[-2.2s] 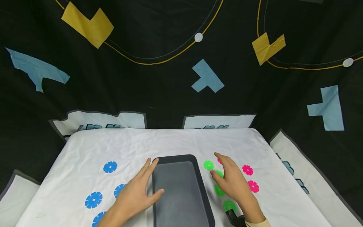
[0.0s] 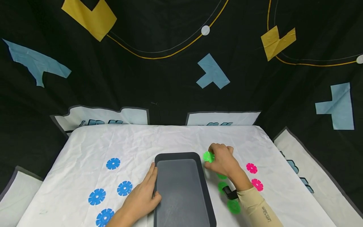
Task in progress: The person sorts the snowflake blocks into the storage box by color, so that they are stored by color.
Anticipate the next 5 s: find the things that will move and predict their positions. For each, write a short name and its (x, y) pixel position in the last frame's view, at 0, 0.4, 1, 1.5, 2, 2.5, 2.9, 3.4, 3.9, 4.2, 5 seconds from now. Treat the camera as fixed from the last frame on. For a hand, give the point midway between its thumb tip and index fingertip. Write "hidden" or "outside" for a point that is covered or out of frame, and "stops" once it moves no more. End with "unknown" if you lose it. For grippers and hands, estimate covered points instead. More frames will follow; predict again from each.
green snowflake block: (209, 157) (200, 156) (189, 158) (176, 163) (167, 167) (164, 168) stops
right hand: (203, 157) (195, 156) (185, 159) (171, 163) (163, 166) (159, 167) (163, 165) (178, 160) (203, 162) (211, 167) (218, 174)

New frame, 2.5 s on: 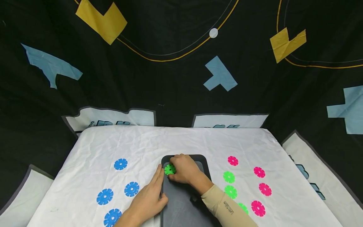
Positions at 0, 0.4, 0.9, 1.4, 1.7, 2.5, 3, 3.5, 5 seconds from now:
green snowflake block: (229, 177) (229, 177) (229, 177) (229, 177) (229, 177) (229, 176) (226, 169) (215, 167) (175, 181)
right hand: (166, 169) (170, 167) (185, 162) (209, 165) (218, 170) (224, 177) (222, 171) (211, 168) (171, 182)

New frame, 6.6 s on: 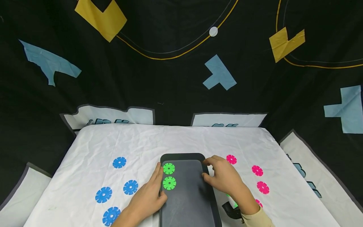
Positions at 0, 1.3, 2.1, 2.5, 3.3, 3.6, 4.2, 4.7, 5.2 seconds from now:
green snowflake block: hidden (228, 191) (224, 189) (225, 184) (198, 176) (184, 182) (172, 200) stops
right hand: (199, 168) (224, 193) (218, 188) (219, 183) (193, 177) (178, 183) (166, 200) (166, 201) (173, 193)

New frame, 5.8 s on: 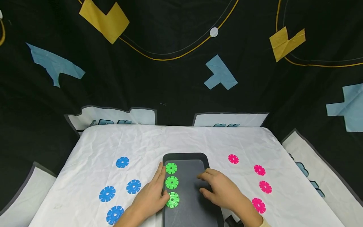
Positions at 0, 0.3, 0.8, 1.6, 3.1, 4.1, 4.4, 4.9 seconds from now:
green snowflake block: hidden hidden hidden (245, 207) (236, 196) (192, 203) (185, 210) (176, 218)
right hand: (194, 183) (206, 182) (220, 189) (237, 212) (230, 197) (188, 203) (180, 209) (171, 217)

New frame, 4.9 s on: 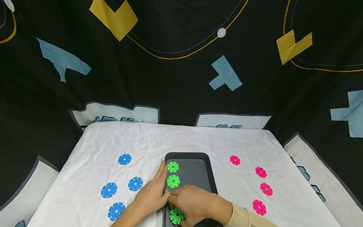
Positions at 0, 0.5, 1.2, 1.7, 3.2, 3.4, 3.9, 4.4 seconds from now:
pink snowflake block: (235, 160) (235, 160) (235, 160) (235, 160) (219, 158) (211, 159) (198, 162) (188, 166)
right hand: (172, 215) (173, 216) (226, 181) (232, 164) (214, 159) (207, 160) (195, 162) (185, 167)

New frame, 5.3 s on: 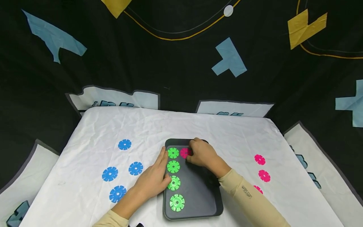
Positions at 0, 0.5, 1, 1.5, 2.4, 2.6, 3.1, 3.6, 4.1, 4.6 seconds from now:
pink snowflake block: (260, 160) (260, 160) (260, 160) (259, 160) (257, 160) (253, 163) (252, 163) (249, 161) (241, 154) (223, 153)
right hand: (185, 153) (198, 147) (221, 145) (245, 152) (252, 161) (250, 162) (245, 165) (243, 162) (235, 155) (220, 154)

